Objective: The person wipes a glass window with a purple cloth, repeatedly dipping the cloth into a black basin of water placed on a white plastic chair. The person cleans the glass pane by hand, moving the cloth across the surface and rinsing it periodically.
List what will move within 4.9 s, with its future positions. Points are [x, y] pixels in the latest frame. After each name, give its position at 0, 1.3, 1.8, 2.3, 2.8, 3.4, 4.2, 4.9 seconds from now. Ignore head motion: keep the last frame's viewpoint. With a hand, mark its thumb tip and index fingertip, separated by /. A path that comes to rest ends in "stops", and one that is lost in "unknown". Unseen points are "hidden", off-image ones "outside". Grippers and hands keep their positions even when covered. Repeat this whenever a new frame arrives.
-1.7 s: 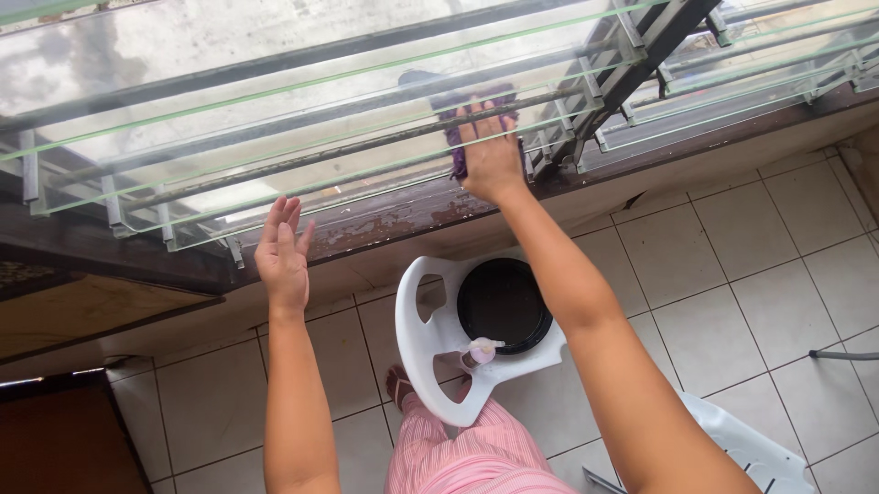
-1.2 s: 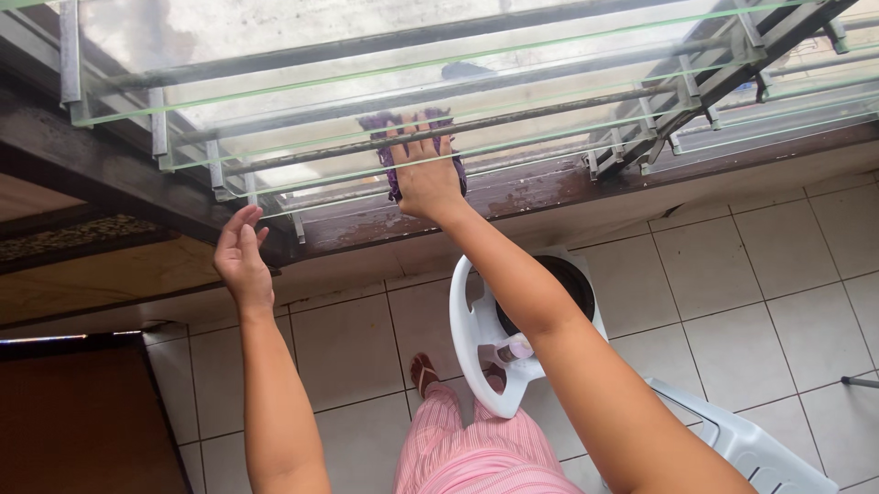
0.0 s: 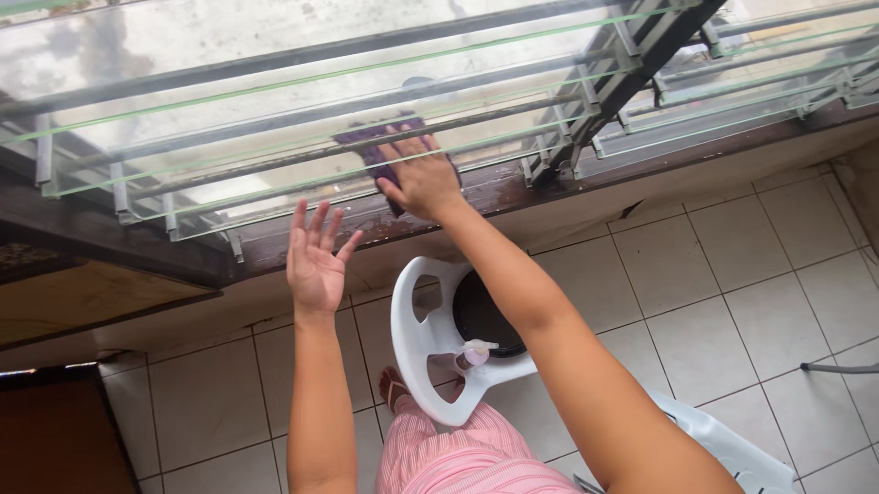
purple cloth: [394, 158] [327, 165] [281, 172] [473, 142] [584, 169] [302, 155] [461, 125] [327, 157]
left hand: [298, 231]/[305, 203] [334, 344]/[338, 316] [364, 287]/[381, 266] [367, 262]/[371, 240] [387, 230]/[386, 202] [230, 246]/[187, 224] [381, 227]/[343, 189] [259, 236]/[230, 197]
right hand: [381, 182]/[384, 138] [291, 201]/[298, 144] [285, 202]/[251, 174] [483, 164]/[463, 139] [584, 173]/[592, 158] [252, 176]/[275, 130] [432, 137]/[454, 98] [293, 188]/[307, 141]

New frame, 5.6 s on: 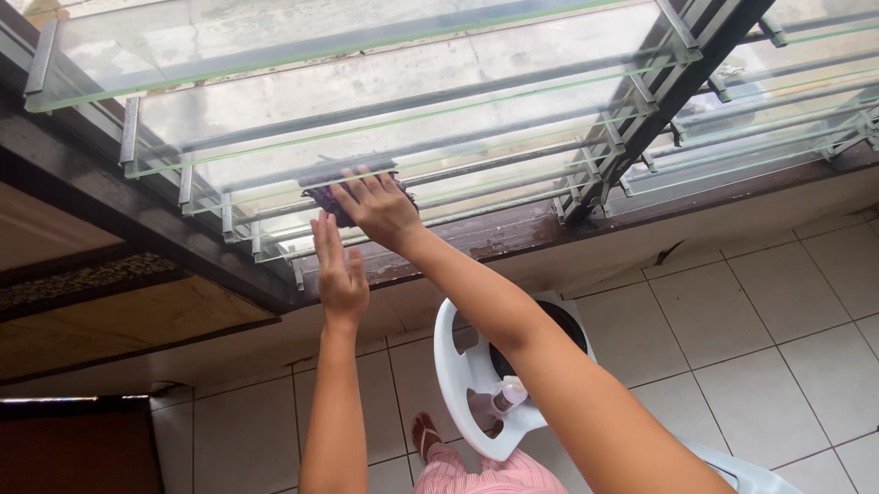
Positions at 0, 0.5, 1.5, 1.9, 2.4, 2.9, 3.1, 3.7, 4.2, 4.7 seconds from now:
purple cloth: [354, 191] [567, 167] [518, 127] [261, 176] [346, 153] [568, 138] [570, 136] [264, 184] [353, 177] [598, 135]
left hand: [354, 244]/[331, 216] [506, 267]/[506, 231] [408, 216]/[392, 177] [227, 239]/[203, 202] [323, 215]/[292, 179] [537, 190]/[523, 145] [519, 197]/[516, 155] [250, 234]/[228, 201] [362, 226]/[344, 191] [525, 238]/[523, 198]
right hand: [351, 202]/[336, 180] [574, 182]/[567, 160] [482, 133]/[504, 105] [211, 206]/[223, 161] [321, 178]/[334, 137] [552, 129]/[573, 106] [537, 144]/[557, 112] [243, 231]/[220, 172] [347, 200]/[348, 192] [592, 139]/[589, 132]

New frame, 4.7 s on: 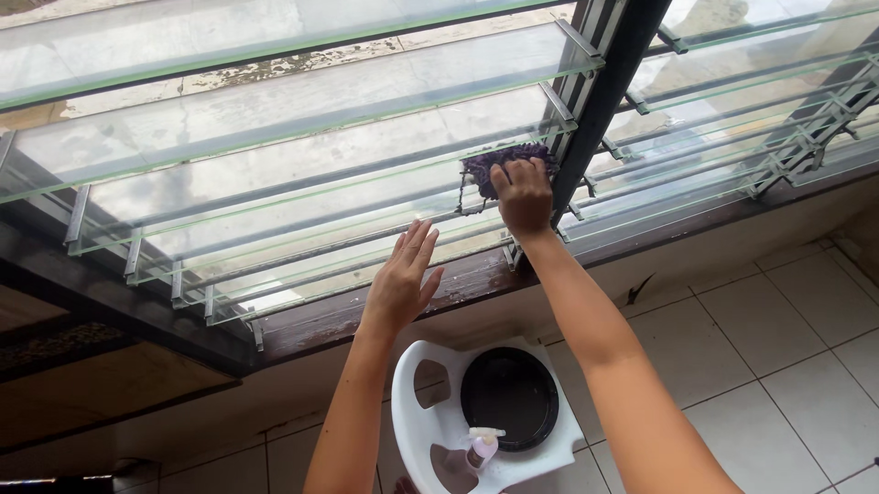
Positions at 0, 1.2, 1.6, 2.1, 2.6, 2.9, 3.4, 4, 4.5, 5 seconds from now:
purple cloth: [505, 169] [274, 242] [481, 197] [565, 167] [506, 140] [302, 177] [131, 212] [473, 138] [480, 141] [170, 206]
left hand: [441, 268]/[434, 231] [276, 292]/[242, 259] [444, 298]/[448, 265] [500, 262]/[505, 250] [404, 234]/[398, 205] [253, 229]/[227, 194] [107, 271]/[76, 235] [476, 207]/[462, 156] [394, 215]/[367, 174] [164, 266]/[116, 231]
right hand: [501, 173]/[496, 166] [273, 262]/[256, 255] [486, 204]/[472, 191] [583, 164]/[603, 146] [476, 125]/[499, 98] [265, 186]/[280, 141] [78, 239]/[85, 189] [456, 135]/[462, 105] [451, 149]/[475, 113] [120, 234]/[124, 181]

